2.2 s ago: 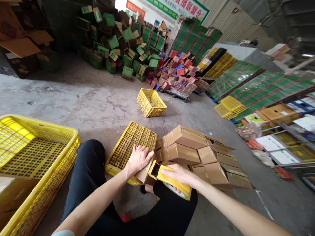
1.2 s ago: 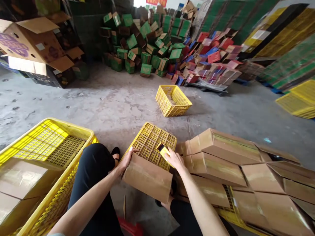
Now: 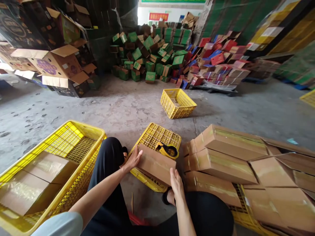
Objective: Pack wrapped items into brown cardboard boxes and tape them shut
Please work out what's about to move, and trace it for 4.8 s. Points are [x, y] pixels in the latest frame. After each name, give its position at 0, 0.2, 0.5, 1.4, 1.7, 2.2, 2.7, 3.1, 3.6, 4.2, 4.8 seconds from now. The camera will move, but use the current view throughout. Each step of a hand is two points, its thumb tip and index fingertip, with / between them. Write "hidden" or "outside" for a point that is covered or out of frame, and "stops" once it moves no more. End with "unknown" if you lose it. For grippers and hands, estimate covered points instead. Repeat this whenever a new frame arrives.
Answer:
left hand: [142, 151]/[140, 145] [147, 162]/[144, 149] [149, 167]/[145, 150] [153, 164]/[151, 150] [152, 163]/[150, 150] [146, 156]/[143, 145] [151, 172]/[148, 155] [153, 184]/[153, 166] [146, 173]/[142, 157] [145, 174]/[141, 159] [145, 189]/[146, 175]

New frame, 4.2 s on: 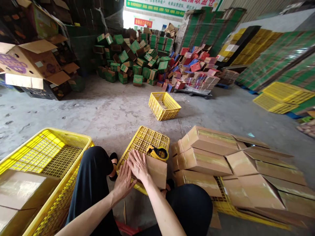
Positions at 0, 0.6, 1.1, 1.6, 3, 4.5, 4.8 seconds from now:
left hand: [137, 179]/[132, 164] [138, 195]/[138, 180] [138, 179]/[138, 166] [146, 175]/[144, 161] [147, 188]/[147, 171] [143, 167]/[141, 154] [143, 166]/[140, 154]
right hand: [128, 162]/[128, 152] [125, 165]/[128, 152] [145, 164]/[152, 156] [149, 168]/[153, 160] [146, 181]/[150, 170] [152, 165]/[157, 157] [152, 165]/[156, 158]

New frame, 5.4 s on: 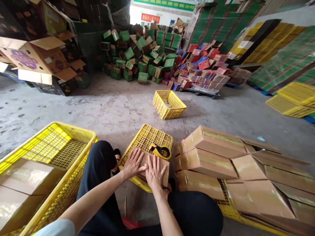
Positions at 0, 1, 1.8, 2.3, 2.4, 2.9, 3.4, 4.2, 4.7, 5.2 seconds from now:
left hand: [146, 167]/[144, 153] [140, 164]/[136, 154] [137, 160]/[142, 148] [152, 187]/[154, 161] [152, 187]/[154, 160] [153, 191]/[158, 161] [150, 200]/[155, 166] [147, 205]/[151, 172] [148, 197]/[151, 168] [152, 187]/[153, 162]
right hand: [147, 165]/[149, 156] [167, 174]/[167, 168] [137, 175]/[142, 162] [149, 172]/[153, 158] [151, 171]/[156, 157] [154, 171]/[159, 157] [152, 180]/[156, 162] [149, 190]/[154, 173] [150, 186]/[152, 169] [152, 171]/[151, 160]

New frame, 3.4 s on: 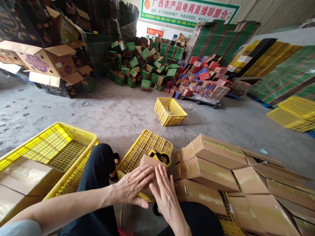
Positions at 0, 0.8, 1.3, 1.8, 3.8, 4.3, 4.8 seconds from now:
left hand: [147, 208]/[154, 172] [144, 212]/[150, 178] [145, 204]/[150, 174] [151, 194]/[153, 168] [146, 196]/[145, 169] [146, 200]/[146, 172] [145, 200]/[146, 173]
right hand: [151, 186]/[156, 168] [147, 197]/[153, 179] [148, 192]/[151, 175] [151, 177]/[151, 166] [154, 192]/[167, 179] [154, 197]/[165, 182] [154, 196]/[164, 185]

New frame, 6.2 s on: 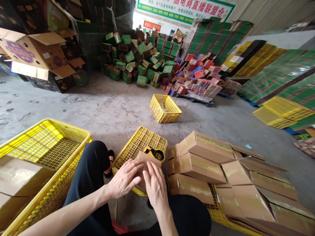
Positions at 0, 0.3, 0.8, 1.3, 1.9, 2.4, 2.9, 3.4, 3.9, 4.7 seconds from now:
left hand: [139, 180]/[144, 165] [137, 179]/[141, 165] [137, 180]/[141, 164] [138, 178]/[142, 165] [144, 187]/[145, 163] [141, 188]/[140, 162] [142, 188]/[141, 162] [144, 196]/[143, 161] [146, 201]/[147, 165] [144, 201]/[148, 174]
right hand: [144, 172]/[146, 161] [141, 171]/[145, 161] [135, 169]/[139, 155] [145, 178]/[152, 161] [147, 181]/[158, 165] [140, 186]/[152, 169] [135, 177]/[144, 160] [140, 173]/[147, 157] [145, 176]/[151, 161] [139, 193]/[149, 174]

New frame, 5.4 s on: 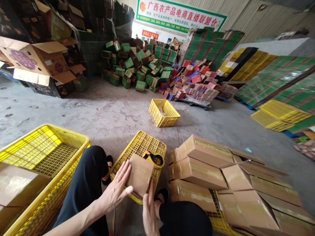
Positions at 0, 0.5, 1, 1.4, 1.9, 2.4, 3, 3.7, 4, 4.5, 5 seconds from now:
small brown cardboard box: [139, 176] [147, 175] [145, 176] [144, 174] [143, 174] [142, 174] [143, 172] [143, 174] stops
left hand: [132, 187]/[131, 166] [130, 168]/[130, 158] [127, 162]/[131, 156] [137, 177]/[137, 162] [139, 188]/[140, 168] [142, 185]/[142, 166] [145, 178]/[144, 161] [138, 173]/[136, 157] [142, 180]/[140, 161] [139, 186]/[142, 169] [136, 195]/[139, 173]
right hand: [145, 192]/[154, 178] [135, 185]/[155, 172] [128, 174]/[131, 163] [144, 182]/[145, 172] [144, 186]/[150, 176] [139, 182]/[141, 171] [143, 176]/[143, 166] [149, 180]/[153, 172] [147, 182]/[152, 173] [142, 187]/[145, 178] [139, 188]/[140, 177]

